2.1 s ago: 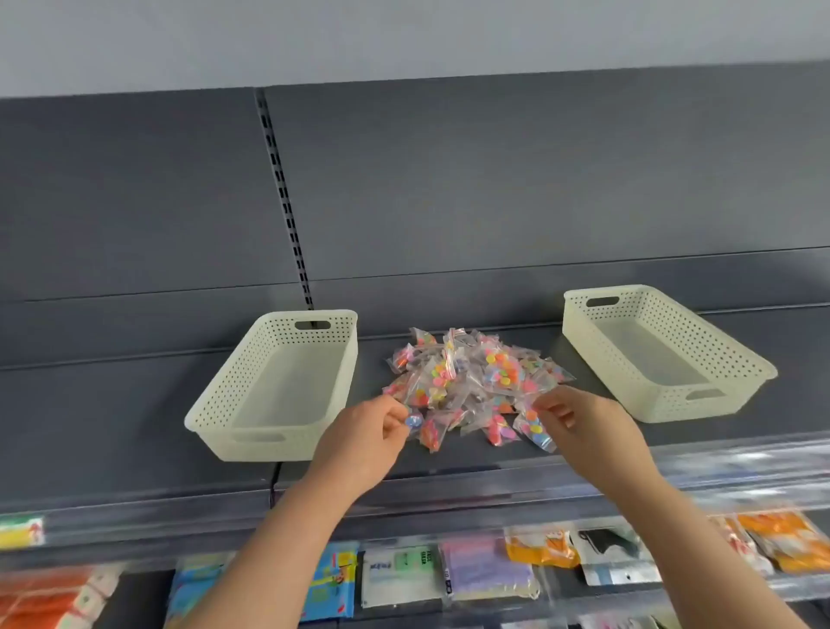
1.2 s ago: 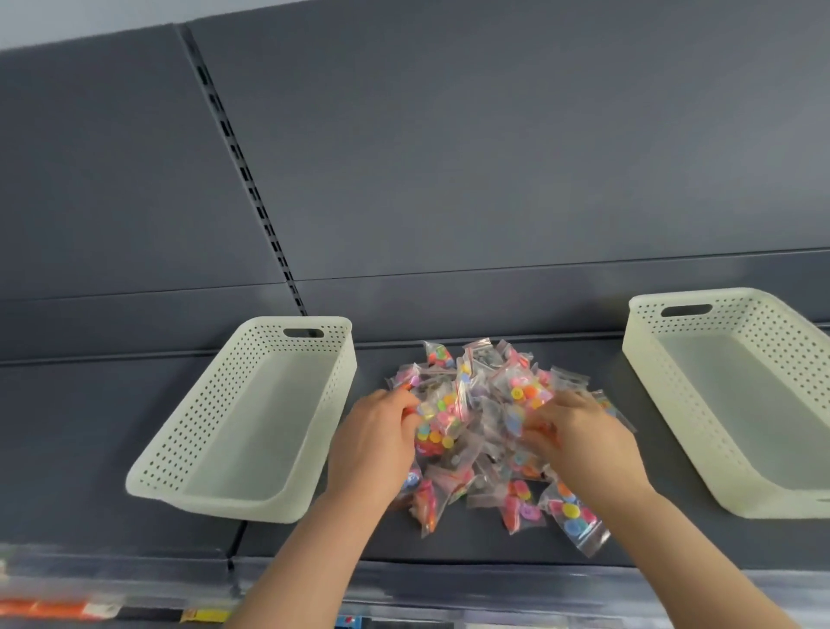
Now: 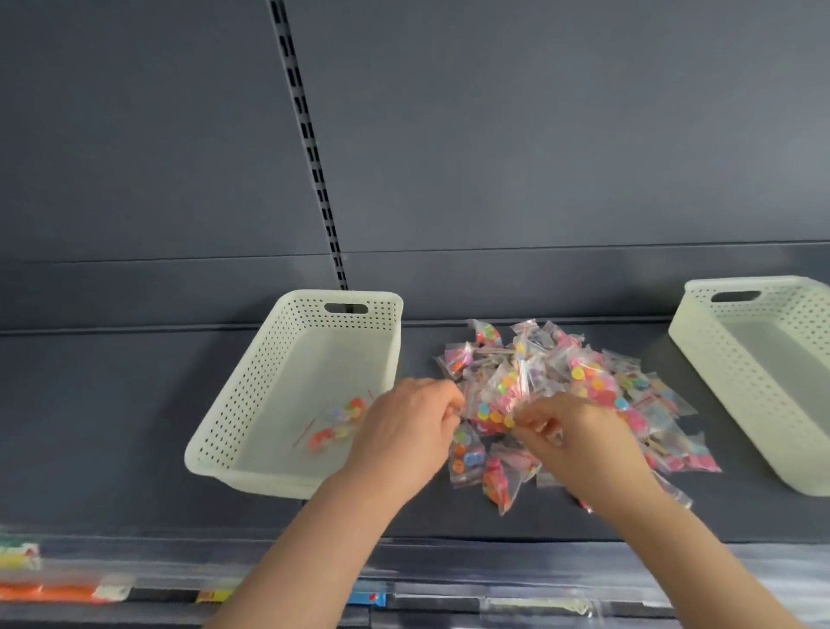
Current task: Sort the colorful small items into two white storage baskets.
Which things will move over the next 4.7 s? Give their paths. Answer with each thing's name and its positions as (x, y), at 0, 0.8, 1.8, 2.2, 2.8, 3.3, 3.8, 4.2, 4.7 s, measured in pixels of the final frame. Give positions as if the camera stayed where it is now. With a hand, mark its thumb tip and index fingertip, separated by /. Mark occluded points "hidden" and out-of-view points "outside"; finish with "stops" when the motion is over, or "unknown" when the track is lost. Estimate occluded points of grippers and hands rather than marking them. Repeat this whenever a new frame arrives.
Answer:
clear bag of blue and red buttons: (466, 457) (358, 393) (319, 423) (319, 423) hidden hidden hidden hidden hidden
clear bag of orange buttons: (499, 481) (496, 430) (360, 404) (360, 404) (360, 404) hidden hidden hidden hidden
clear bag of yellow and pink buttons: (493, 410) (493, 410) (493, 410) (475, 407) hidden hidden (315, 431) stops
clear bag of pastel buttons: hidden hidden (509, 387) (509, 387) (464, 367) (355, 401) stops
clear bag of pink and green buttons: hidden hidden (529, 464) (529, 464) (529, 464) (529, 464) (529, 464) (529, 464) (486, 409)
left hand: (456, 403)/(464, 390) (338, 381)/(353, 370) (472, 399)/(463, 380) (452, 396)/(449, 397) (309, 381)/(319, 359) (321, 391)/(331, 381) (503, 418)/(498, 401) (521, 420)/(508, 399) (465, 392)/(469, 396)
right hand: (514, 435)/(513, 426) (505, 427)/(500, 424) (544, 402)/(533, 397) (542, 393)/(532, 388) (470, 379)/(472, 386) (398, 360)/(384, 360) (582, 411)/(567, 404) (582, 434)/(573, 431) (581, 438)/(573, 440)

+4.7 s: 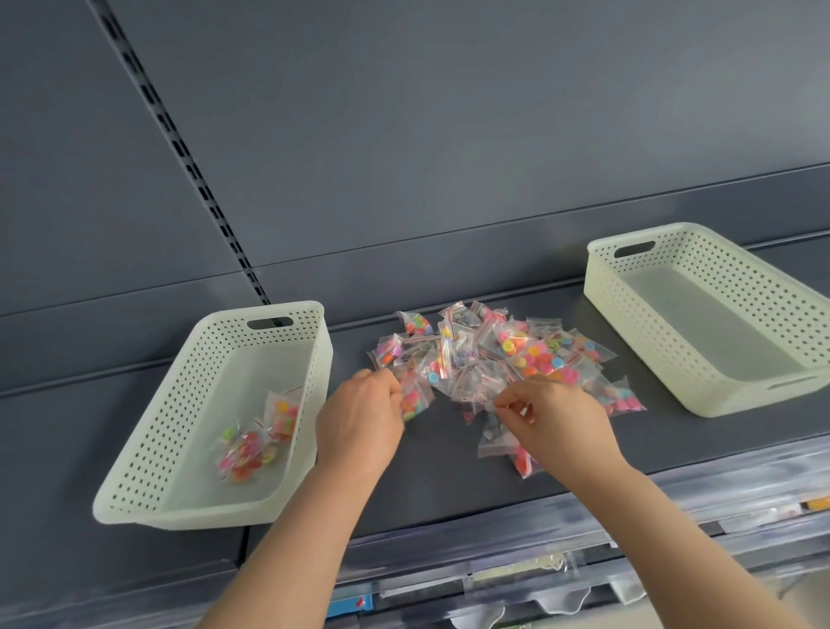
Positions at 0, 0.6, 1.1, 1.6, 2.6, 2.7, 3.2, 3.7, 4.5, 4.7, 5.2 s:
clear bag of pink and green buttons: (414, 397) (423, 419) (423, 419) (423, 419) (423, 419) (423, 419) (423, 419) (423, 419) (423, 419) (434, 416) (459, 385)
clear bag of dark metal parts: hidden (435, 363) (634, 302) (650, 284) (684, 324) stops
clear bag of dark metal parts: hidden (496, 370) (710, 344) stops
clear bag of multicolored buttons: hidden hidden hidden hidden (545, 361) (545, 361) (530, 346) (237, 387) (215, 475) stops
clear bag of multicolored buttons: hidden hidden hidden hidden hidden hidden (563, 359) (380, 372) (251, 439) stops
clear bag of pink buttons: (524, 460) (524, 460) (524, 460) (524, 460) (524, 460) (524, 460) (524, 460) (524, 460) (524, 460) (524, 460) (529, 438)
left hand: (390, 385)/(397, 388) (416, 349)/(428, 356) (657, 287)/(664, 292) (680, 272)/(688, 270) (472, 359)/(480, 349) (487, 360)/(495, 353) (525, 346)/(518, 351) (222, 405)/(233, 409) (414, 390)/(420, 379) (427, 416)/(427, 405) (458, 369)/(463, 368)
right hand: (504, 406)/(498, 410) (508, 358)/(500, 355) (742, 306)/(723, 300) (767, 293)/(734, 286) (584, 379)/(587, 371) (574, 365)/(577, 356) (587, 357)/(580, 352) (391, 382)/(384, 380) (494, 359)/(485, 356) (531, 370)/(521, 368) (523, 431)/(513, 430)

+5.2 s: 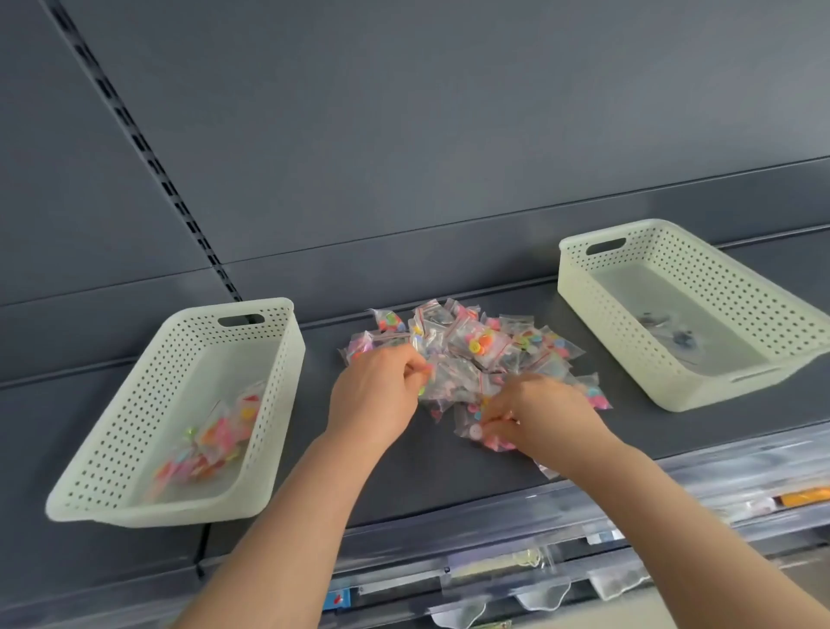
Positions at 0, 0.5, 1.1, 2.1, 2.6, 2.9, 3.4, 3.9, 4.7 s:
clear bag of pink and green buttons: (423, 381) (222, 433) hidden hidden hidden hidden hidden hidden hidden
clear bag of pink buttons: (494, 434) (324, 396) hidden hidden hidden hidden hidden hidden hidden
clear bag of dark metal parts: hidden hidden hidden (511, 376) (587, 298) (671, 322) (679, 336) (687, 350) hidden
clear bag of silver metal parts: hidden hidden hidden hidden (467, 342) (599, 313) (669, 328) (669, 328) hidden
clear bag of brass metal parts: hidden hidden hidden hidden (547, 394) (547, 394) (547, 394) (543, 379) (679, 308)
left hand: (422, 365)/(428, 365) (196, 396)/(203, 386) (265, 371)/(276, 359) (448, 367)/(456, 352) (486, 330)/(491, 330) (606, 291)/(611, 293) (507, 317)/(517, 313) (434, 360)/(447, 354) (545, 316)/(547, 322)
right hand: (486, 427)/(477, 426) (328, 388)/(320, 400) (321, 370)/(315, 375) (505, 371)/(512, 371) (610, 294)/(602, 300) (705, 306)/(685, 307) (619, 329)/(598, 331) (571, 374)/(560, 380) (707, 296)/(690, 292)

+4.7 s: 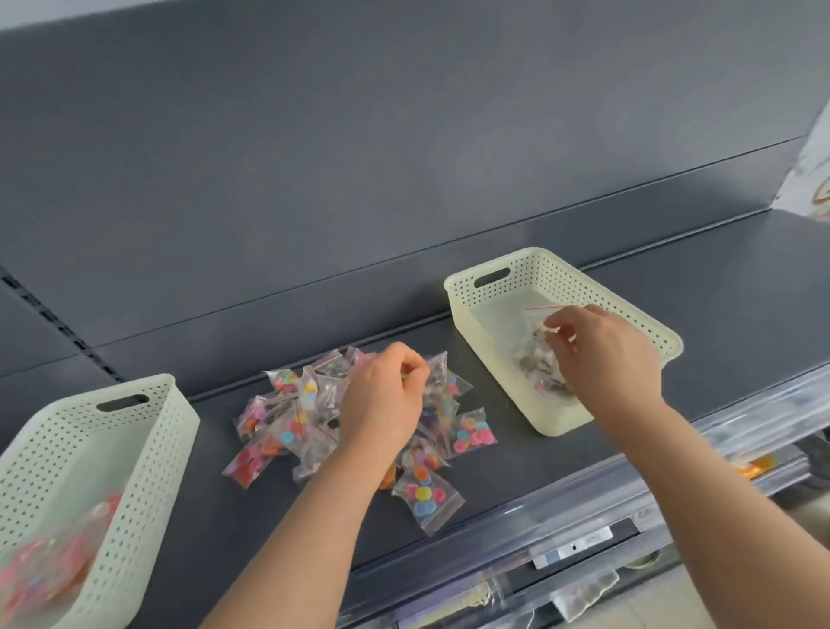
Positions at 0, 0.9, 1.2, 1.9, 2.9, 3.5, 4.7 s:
clear bag of brass metal parts: (542, 337) (557, 363) (557, 363) hidden hidden hidden hidden
clear bag of blue, yellow and pink buttons: (429, 499) (429, 499) (434, 498) (214, 439) hidden hidden hidden
clear bag of pink and blue buttons: (472, 432) (472, 432) (469, 420) (333, 408) (125, 450) stops
clear bag of orange and blue buttons: (376, 473) (376, 473) (376, 473) (376, 473) (376, 473) (384, 468) (132, 477)
clear bag of red and pink buttons: (421, 459) (421, 459) hidden hidden hidden (422, 455) (225, 475)
left hand: (418, 361)/(422, 367) (410, 397)/(415, 397) (430, 471)/(415, 462) (191, 445)/(194, 454) (238, 459)/(253, 453) (381, 467)/(363, 463) (94, 477)/(115, 457)
right hand: (560, 324)/(549, 321) (470, 420)/(465, 405) (479, 414)/(471, 412) (326, 415)/(323, 416) (334, 413)/(323, 405) (451, 426)/(436, 426) (231, 470)/(229, 478)

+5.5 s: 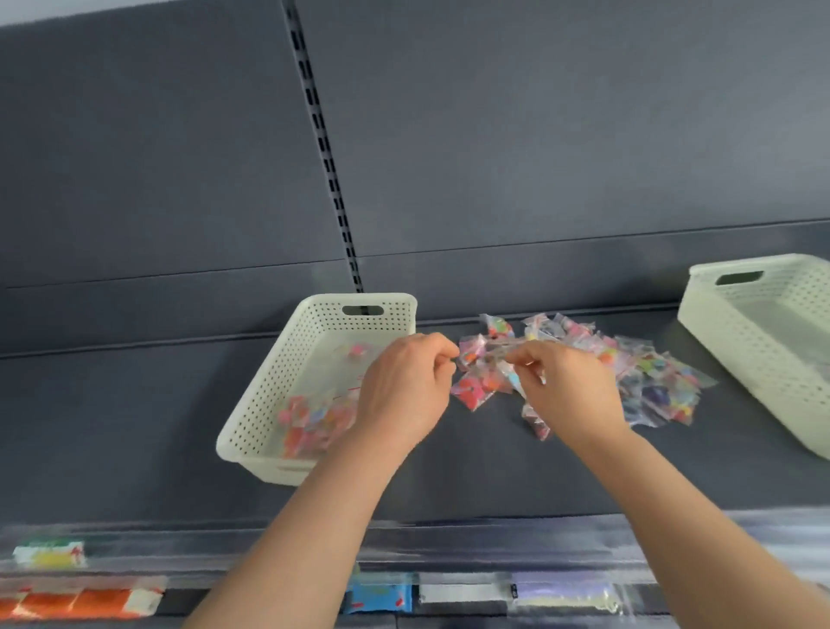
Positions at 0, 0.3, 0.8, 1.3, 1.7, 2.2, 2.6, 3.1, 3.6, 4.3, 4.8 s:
clear bag of orange and blue buttons: (386, 421) (370, 442) (370, 442) hidden hidden hidden hidden hidden hidden hidden hidden
clear bag of dark metal parts: (623, 413) (623, 413) (614, 418) (799, 339) outside outside hidden hidden hidden hidden hidden
clear bag of silver metal parts: hidden (561, 399) (576, 382) (689, 362) outside outside hidden hidden hidden hidden hidden
clear bag of dark metal parts: hidden hidden hidden hidden hidden (697, 394) (674, 397) (748, 381) outside hidden hidden
clear bag of silver metal parts: hidden hidden hidden hidden hidden (625, 385) (625, 385) (633, 386) (745, 354) outside hidden
clear bag of multicolored buttons: (695, 406) (695, 406) (695, 406) (695, 406) (695, 406) (695, 406) (695, 406) (695, 406) (695, 406) (695, 406) (636, 381)
left hand: (445, 357)/(455, 347) (538, 395)/(544, 386) (556, 374)/(561, 368) (673, 362)/(682, 356) outside (612, 355)/(632, 353) (569, 367)/(577, 360) (646, 387)/(639, 376) (743, 346)/(750, 354) (643, 358)/(654, 356) (516, 371)/(530, 365)
right hand: (524, 365)/(508, 361) (642, 393)/(618, 385) (628, 414)/(622, 406) (825, 325)/(810, 328) outside (738, 369)/(725, 363) (669, 390)/(663, 379) (728, 380)/(722, 380) outside (750, 408)/(743, 385) (652, 382)/(645, 384)

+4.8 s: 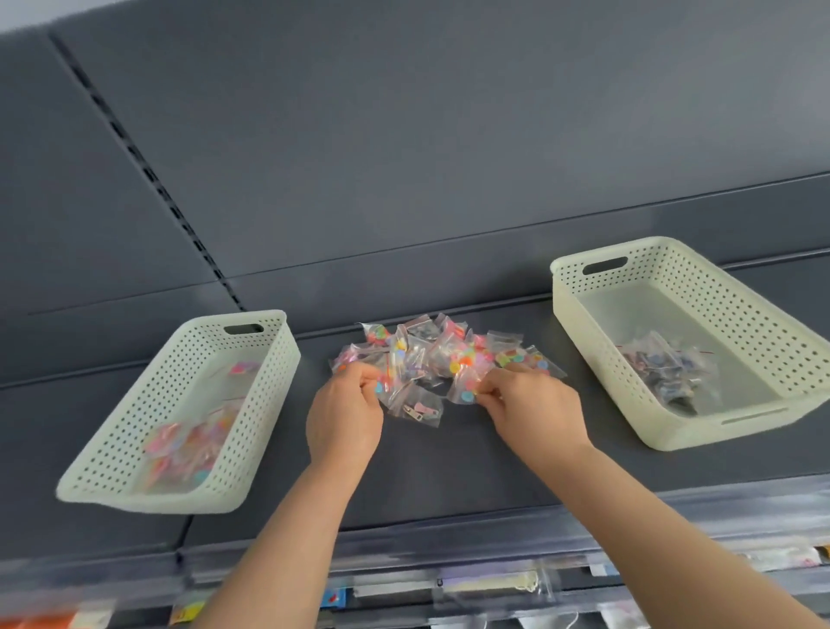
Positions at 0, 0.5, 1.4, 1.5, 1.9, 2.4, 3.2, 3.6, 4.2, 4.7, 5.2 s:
clear bag of multicolored buttons: (468, 383) (462, 374) (483, 370) (456, 370) (249, 381) hidden hidden hidden hidden hidden hidden
clear bag of orange and yellow buttons: (458, 358) (446, 351) (426, 338) (367, 333) (198, 451) (187, 464) (187, 464) (187, 464) (187, 464) hidden hidden
clear bag with metal zipper pulls: (420, 407) (420, 407) (420, 407) (420, 407) (420, 407) (420, 409) (419, 412) (444, 408) stops
clear bag of multicolored buttons: hidden hidden hidden (380, 383) hidden hidden (367, 390) (383, 431) (371, 410) (173, 408) hidden
clear bag of blue, yellow and pink buttons: hidden hidden hidden hidden (459, 360) (459, 360) (459, 360) (459, 360) (443, 359) (292, 367) hidden
left hand: (360, 383)/(377, 375) (379, 377)/(364, 356) (428, 336)/(420, 333) (359, 331)/(356, 328) (145, 443)/(171, 423) (257, 388)/(273, 376) (370, 392)/(378, 377) (376, 418)/(369, 430) (369, 407)/(373, 402) (174, 396)/(176, 388) (227, 390)/(241, 381)
right hand: (481, 383)/(481, 384) (478, 380)/(477, 383) (502, 377)/(500, 378) (467, 375)/(465, 376) (256, 380)/(255, 381) (352, 372)/(341, 370) (435, 411)/(442, 416) (459, 403)/(468, 402) (458, 362)/(462, 353) (308, 370)/(302, 368) (303, 382)/(292, 388)

